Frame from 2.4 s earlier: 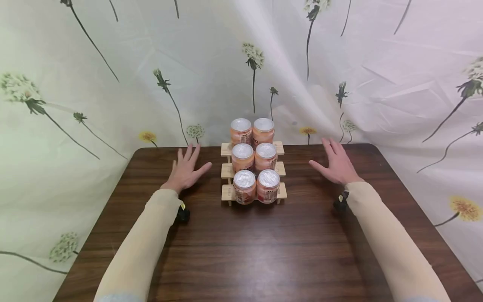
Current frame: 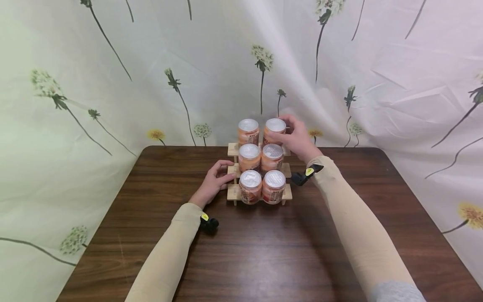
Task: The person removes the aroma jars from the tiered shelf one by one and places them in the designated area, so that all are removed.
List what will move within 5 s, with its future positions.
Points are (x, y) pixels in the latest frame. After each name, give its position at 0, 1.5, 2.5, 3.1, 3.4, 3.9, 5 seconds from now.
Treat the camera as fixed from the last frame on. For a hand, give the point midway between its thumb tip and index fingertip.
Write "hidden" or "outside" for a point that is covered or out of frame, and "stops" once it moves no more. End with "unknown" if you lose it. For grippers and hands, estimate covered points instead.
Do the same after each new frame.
orange aroma jar with silver lid: (275, 131) (309, 141) (302, 163) stops
right hand: (262, 127) (297, 134) (292, 157) (291, 158) (294, 147) (271, 128) (234, 129)

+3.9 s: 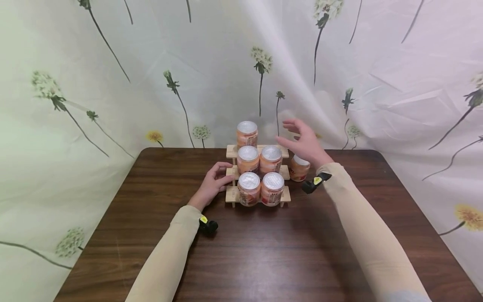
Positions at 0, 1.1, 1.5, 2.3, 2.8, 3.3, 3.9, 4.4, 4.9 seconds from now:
orange aroma jar with silver lid: (247, 133) (247, 133) (247, 133) (268, 120) (287, 125) (306, 134) (321, 143) (327, 149) (324, 160)
right hand: (269, 130) (233, 131) (233, 130) (254, 111) (272, 116) (291, 123) (308, 133) (314, 141) (311, 152)

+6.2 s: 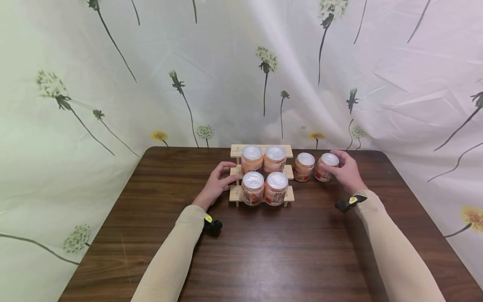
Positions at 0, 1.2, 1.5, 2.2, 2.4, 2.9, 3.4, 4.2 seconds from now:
orange aroma jar with silver lid: (275, 159) (275, 159) (275, 159) (276, 159) (277, 159) (286, 156) (298, 152) (316, 158)
right hand: (315, 158) (270, 151) (261, 154) (261, 154) (262, 154) (272, 149) (284, 144) (303, 150)

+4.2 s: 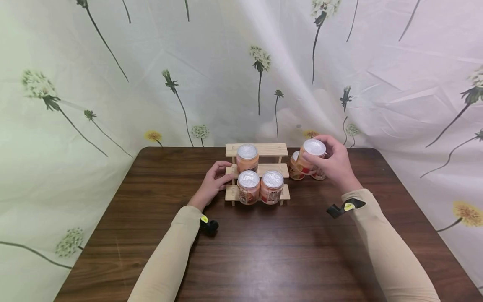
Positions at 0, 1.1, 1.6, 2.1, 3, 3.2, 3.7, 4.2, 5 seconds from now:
orange aroma jar with silver lid: (311, 157) (307, 174) (305, 181) stops
right hand: (298, 148) (295, 166) (292, 174) (291, 177) (293, 173) (297, 164) (273, 152) (240, 153) (233, 153)

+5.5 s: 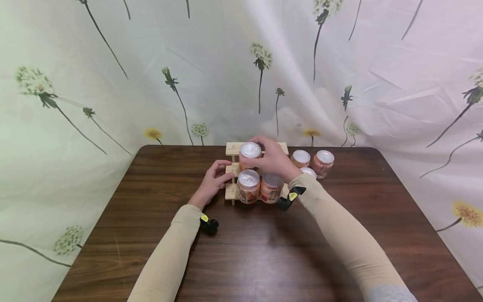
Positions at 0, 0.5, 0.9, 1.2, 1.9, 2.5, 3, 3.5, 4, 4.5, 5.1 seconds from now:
orange aroma jar with silver lid: (250, 156) (257, 153) (267, 147) (277, 145) (299, 148) (319, 152) (333, 159) (335, 169) (331, 177) (327, 182) (327, 183)
right hand: (235, 153) (242, 145) (252, 139) (262, 136) (284, 138) (304, 143) (320, 149) (322, 159) (318, 168) (314, 174) (315, 176)

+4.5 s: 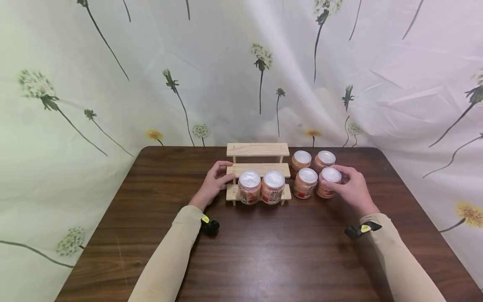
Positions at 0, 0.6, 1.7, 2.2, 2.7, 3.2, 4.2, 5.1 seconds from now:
orange aroma jar with silver lid: (273, 187) (273, 187) (273, 187) (273, 187) (273, 187) (273, 188) (288, 192) (306, 201)
right hand: (315, 175) (316, 176) (293, 168) (263, 180) (259, 182) (260, 181) (274, 185) (292, 197)

